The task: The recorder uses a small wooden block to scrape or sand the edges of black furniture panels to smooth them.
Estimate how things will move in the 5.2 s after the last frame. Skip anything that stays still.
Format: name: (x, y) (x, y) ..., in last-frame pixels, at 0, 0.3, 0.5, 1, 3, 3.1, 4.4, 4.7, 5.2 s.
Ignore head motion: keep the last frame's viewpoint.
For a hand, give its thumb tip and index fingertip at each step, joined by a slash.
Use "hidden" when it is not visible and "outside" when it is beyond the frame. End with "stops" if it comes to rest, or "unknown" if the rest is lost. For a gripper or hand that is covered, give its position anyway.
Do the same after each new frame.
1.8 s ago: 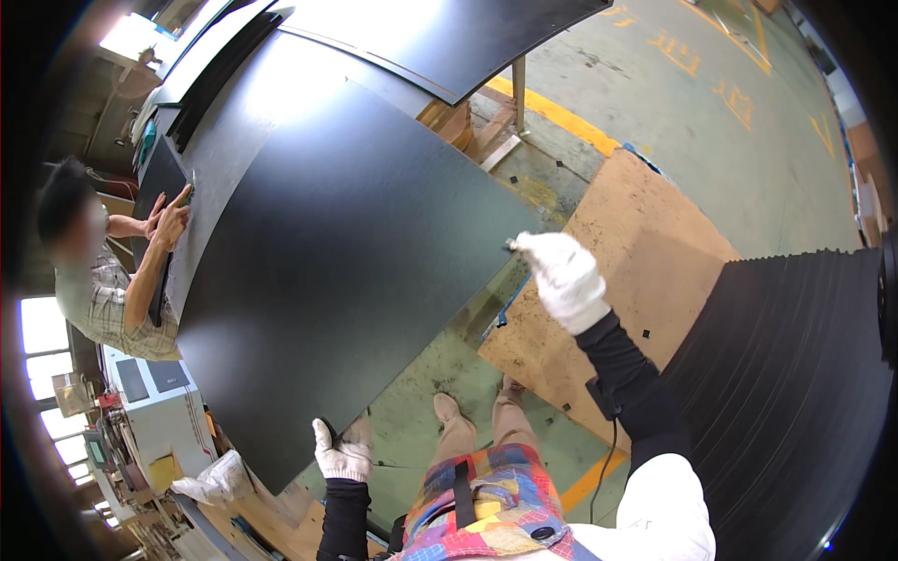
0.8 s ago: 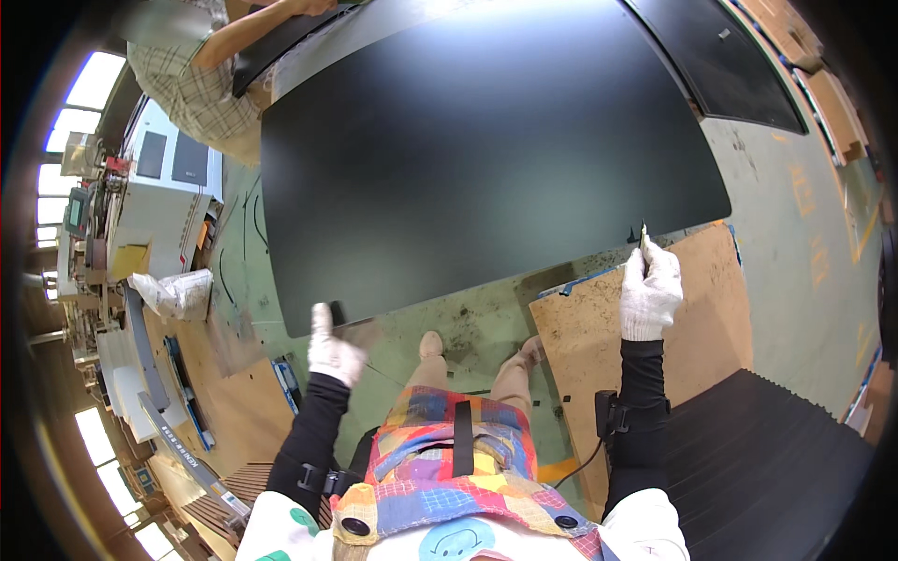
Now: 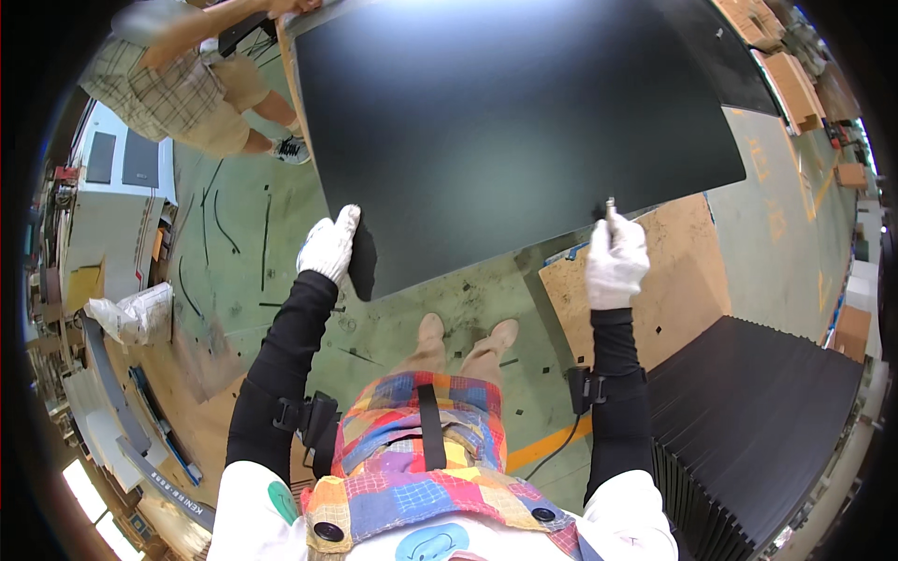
large black furniture panel: (498, 112) (485, 102) (481, 97) (467, 92) (458, 88) (458, 87) (474, 90) (478, 86) (487, 98)
small wooden scraping block: (610, 213) (436, 270) (555, 229) (398, 289) (391, 278) (396, 278) (394, 289) (418, 291) (547, 244)
left hand: (351, 206)/(340, 241) (351, 200)/(350, 238) (360, 211)/(353, 232) (370, 201)/(377, 226) (395, 204)/(387, 215) (390, 194)/(389, 215) (386, 197)/(388, 217) (384, 258)/(383, 204) (369, 208)/(371, 219)
right hand: (602, 225)/(608, 215) (451, 280)/(447, 259) (533, 245)/(535, 234) (409, 297)/(398, 278) (389, 295)/(399, 293) (391, 294)/(402, 294) (398, 301)/(388, 290) (414, 297)/(409, 289) (532, 261)/(539, 257)

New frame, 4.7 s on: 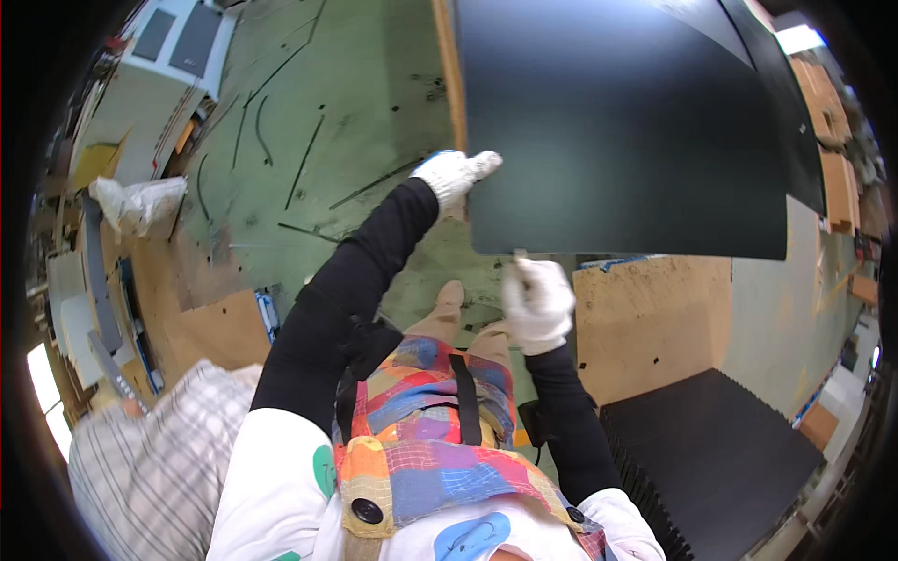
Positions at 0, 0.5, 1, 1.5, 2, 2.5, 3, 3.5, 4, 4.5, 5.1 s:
large black furniture panel: (620, 101) (624, 115) (629, 128) (606, 129) (594, 131) (595, 133) (575, 129) (606, 112) (620, 143) (570, 149) (623, 137)
small wooden scraping block: (522, 264) (633, 260) (662, 247) (670, 249) (668, 245) (735, 254) (773, 265) (704, 290) (648, 282) (641, 246) (690, 221)
left hand: (474, 217)/(485, 165) (482, 164)/(472, 174) (471, 155)/(464, 170) (410, 163)/(382, 176) (373, 156)/(354, 180) (355, 158)/(331, 175) (329, 168)/(313, 174) (384, 134)/(355, 167) (374, 227)/(357, 252) (410, 299)/(406, 323) (514, 301)/(509, 315)
right hand: (513, 267)/(517, 259) (615, 270)/(623, 269) (653, 256)/(657, 258) (665, 258)/(672, 251) (668, 260)/(671, 251) (731, 261)/(736, 257) (770, 269)/(769, 272) (700, 293)/(692, 291) (652, 273)/(637, 272) (630, 268)/(628, 254) (684, 224)/(672, 232)

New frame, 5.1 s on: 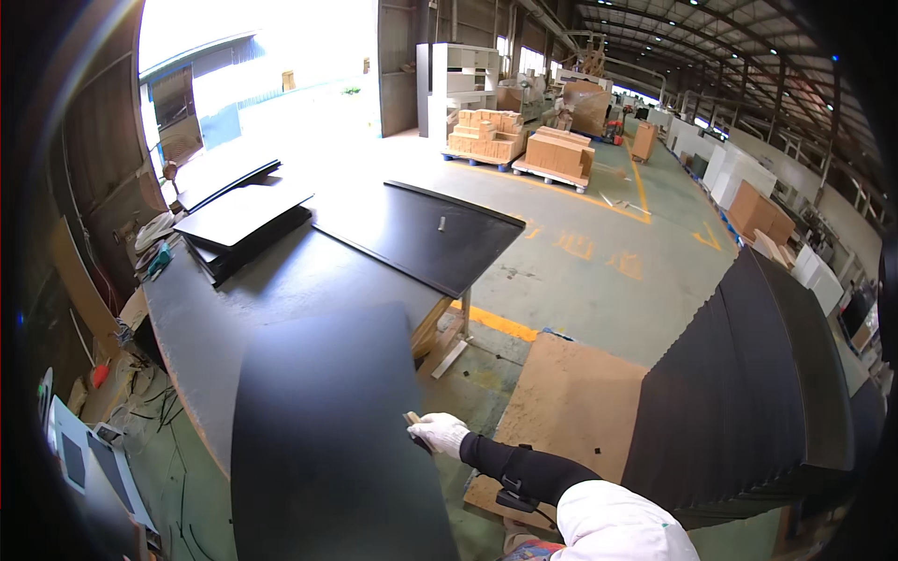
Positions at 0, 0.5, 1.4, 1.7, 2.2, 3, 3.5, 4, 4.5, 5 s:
large black furniture panel: (330, 435) (346, 392) (370, 395) (369, 392) (362, 400) (370, 399) (372, 405) (371, 401) (374, 406) (364, 412)
small wooden scraping block: (414, 421) (526, 420) (532, 355) (528, 352) (501, 380) (477, 419) (463, 449) (485, 414) (469, 449) (455, 487)
left hand: outside (480, 464)/(492, 461) (422, 502)/(436, 502) (395, 537)/(411, 538) (363, 543)/(367, 546) (364, 537)/(369, 542) (368, 533)/(373, 538) (372, 527)/(379, 535) (384, 519)/(384, 531) (398, 515)/(394, 523)
right hand: (408, 430)/(416, 438) (528, 434)/(518, 432) (529, 362)/(523, 366) (533, 359)/(529, 352) (510, 380)/(508, 374) (491, 420)/(484, 411) (477, 447)/(473, 443) (488, 422)/(484, 413) (469, 462)/(463, 454) (454, 497)/(449, 490)

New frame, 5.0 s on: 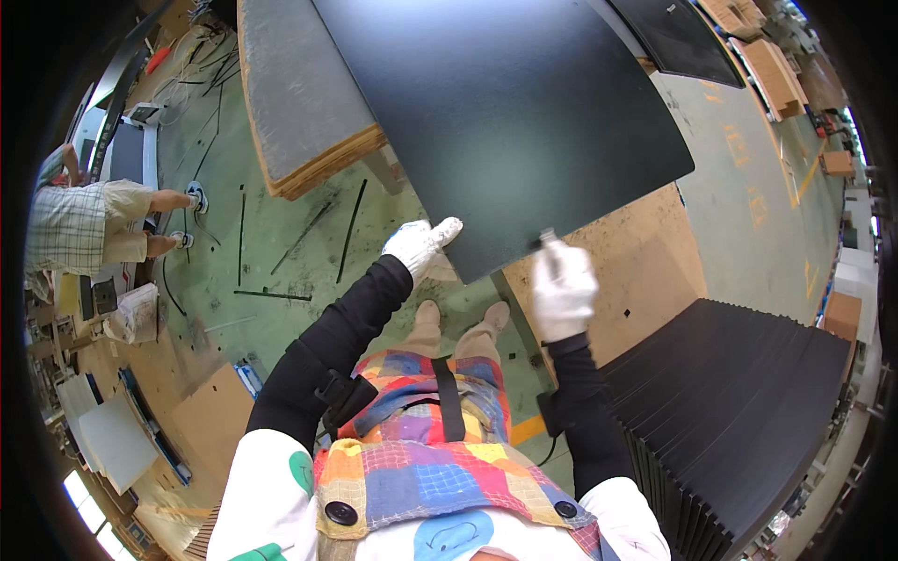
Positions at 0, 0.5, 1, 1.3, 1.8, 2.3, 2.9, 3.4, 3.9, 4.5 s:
large black furniture panel: (498, 95) (499, 97) (509, 104) (511, 104) (505, 100) (514, 101) (517, 91) (506, 97) (508, 95) (492, 97)
small wooden scraping block: (550, 245) (495, 274) (471, 288) (471, 274) (505, 256) (472, 281) (498, 276) (499, 263) (588, 212) (683, 168)
left hand: (454, 235)/(439, 241) (451, 223)/(437, 239) (464, 223)/(441, 242) (468, 221)/(442, 243) (461, 229)/(459, 233) (465, 227)/(462, 231) (487, 218)/(468, 236) (453, 272)/(470, 242) (427, 250)/(412, 266) (408, 256)/(405, 260)
right hand: (539, 256)/(542, 244) (495, 281)/(497, 266) (471, 296)/(467, 282) (481, 286)/(481, 277) (515, 271)/(518, 261) (480, 291)/(479, 280) (496, 287)/(491, 273) (501, 275)/(500, 262) (593, 221)/(590, 212) (676, 179)/(678, 176)

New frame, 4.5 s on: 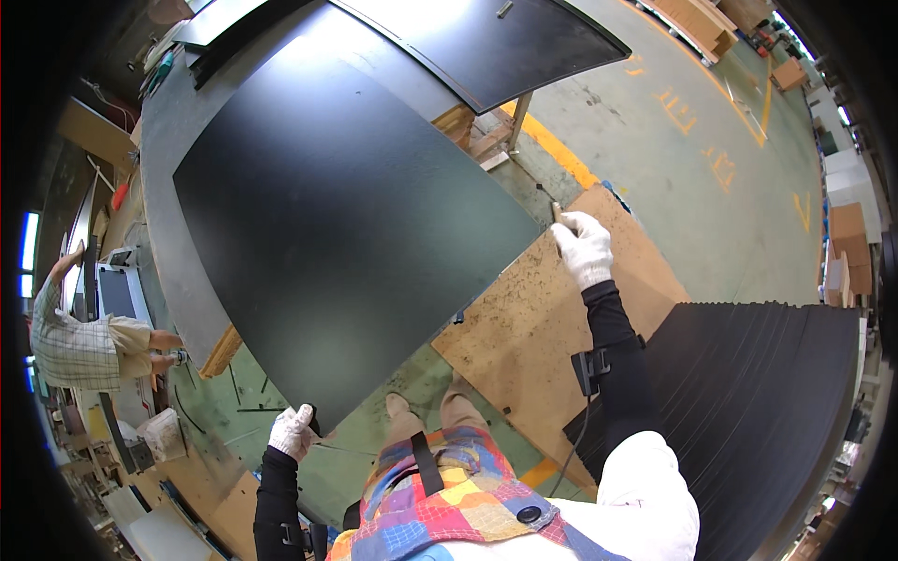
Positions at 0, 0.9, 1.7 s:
large black furniture panel: (337, 231) (331, 224) (327, 208)
small wooden scraping block: (557, 215) (532, 223) (531, 228)
right hand: (550, 233)/(554, 226) (539, 236)/(536, 221) (533, 236)/(530, 222)

